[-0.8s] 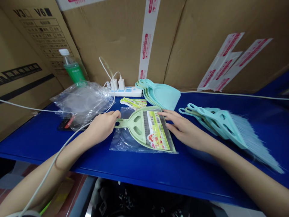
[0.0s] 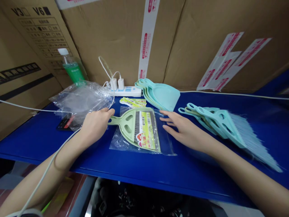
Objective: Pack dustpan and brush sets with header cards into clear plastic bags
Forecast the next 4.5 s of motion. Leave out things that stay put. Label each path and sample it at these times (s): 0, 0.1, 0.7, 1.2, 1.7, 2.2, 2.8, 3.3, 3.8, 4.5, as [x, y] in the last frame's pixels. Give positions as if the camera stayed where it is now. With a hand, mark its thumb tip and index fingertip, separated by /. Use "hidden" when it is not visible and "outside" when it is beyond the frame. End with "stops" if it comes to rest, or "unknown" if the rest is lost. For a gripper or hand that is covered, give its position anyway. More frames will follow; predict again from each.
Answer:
green dustpan and brush set: [134, 128] [132, 128] [130, 125] [138, 128] [145, 126] [147, 125] stops
clear plastic bag: [142, 132] [141, 133] [143, 133] [149, 138] [152, 140] [150, 138] [148, 137] stops
yellow and white header card: [145, 130] [142, 130] [144, 131] [146, 136] [147, 133] [144, 134] [143, 132] stops
left hand: [102, 118]/[109, 118] [100, 118]/[108, 118] [135, 147]/[137, 143] [128, 145]/[140, 154] [123, 133]/[131, 143] [126, 128]/[131, 132] [125, 122]/[131, 126] [134, 139]/[135, 141] [132, 142]/[130, 147] [130, 144]/[127, 151]
right hand: [163, 124]/[154, 112] [163, 124]/[155, 112] [164, 124]/[156, 115] [169, 118]/[160, 115] [167, 129]/[157, 111] [169, 146]/[161, 133] [166, 139]/[164, 130] [163, 141]/[169, 140] [162, 147]/[167, 147] [162, 146]/[167, 143]

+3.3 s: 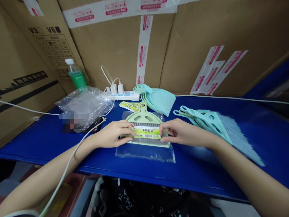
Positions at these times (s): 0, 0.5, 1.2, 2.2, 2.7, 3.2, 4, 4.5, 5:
left hand: [133, 139]/[134, 140] [131, 141]/[129, 146] [129, 143]/[126, 149] [123, 154]/[128, 150] [130, 147]/[126, 149] [131, 142]/[127, 148] [130, 144]/[123, 149] [130, 143]/[128, 146] [130, 145]/[126, 149]
right hand: [158, 140]/[164, 139] [158, 145]/[163, 145] [158, 145]/[162, 142] [161, 144]/[162, 141] [164, 145]/[161, 142] [161, 150]/[164, 144] [169, 158]/[169, 150] [166, 158]/[169, 149] [165, 155]/[166, 149]

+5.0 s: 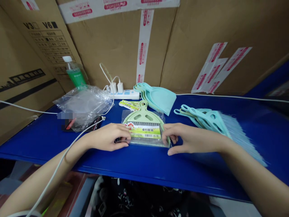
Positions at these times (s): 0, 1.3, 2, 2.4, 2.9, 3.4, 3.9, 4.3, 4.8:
right hand: [165, 155]/[167, 149] [163, 142]/[168, 147] [162, 142]/[167, 146] [162, 142]/[167, 146] [162, 142]/[167, 146] [162, 142]/[166, 146] [162, 141]/[166, 146] [162, 142]/[166, 146] [161, 144]/[165, 143]

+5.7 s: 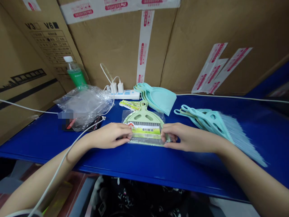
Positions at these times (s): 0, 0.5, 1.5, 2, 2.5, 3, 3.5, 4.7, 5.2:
left hand: [130, 139]/[128, 143] [130, 139]/[128, 143] [130, 137]/[129, 140] [130, 134]/[128, 138] [124, 130]/[131, 131] [129, 132]/[131, 134] [129, 133]/[135, 134] [129, 134]/[139, 133] [130, 134]/[139, 133]
right hand: [164, 144]/[164, 145] [164, 144]/[165, 145] [160, 140]/[170, 141] [159, 135]/[163, 138] [162, 134]/[161, 133] [163, 132]/[159, 133] [161, 131]/[157, 136] [155, 135]/[144, 134] [154, 134]/[143, 134]

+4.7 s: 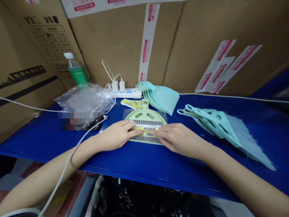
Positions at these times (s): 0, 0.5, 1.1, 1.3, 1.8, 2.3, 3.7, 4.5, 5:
left hand: [132, 134]/[142, 133] [132, 134]/[142, 133] [131, 134]/[142, 132] [131, 134]/[142, 133] [131, 134]/[141, 131] [129, 133]/[139, 131] [126, 126]/[123, 131] [132, 127]/[125, 128] [132, 128]/[125, 129]
right hand: [158, 136]/[146, 134] [158, 134]/[146, 134] [158, 133]/[147, 132] [158, 132]/[150, 131] [159, 134]/[144, 130] [158, 134]/[146, 130] [166, 131]/[159, 133] [165, 131]/[157, 133] [163, 132]/[157, 132]

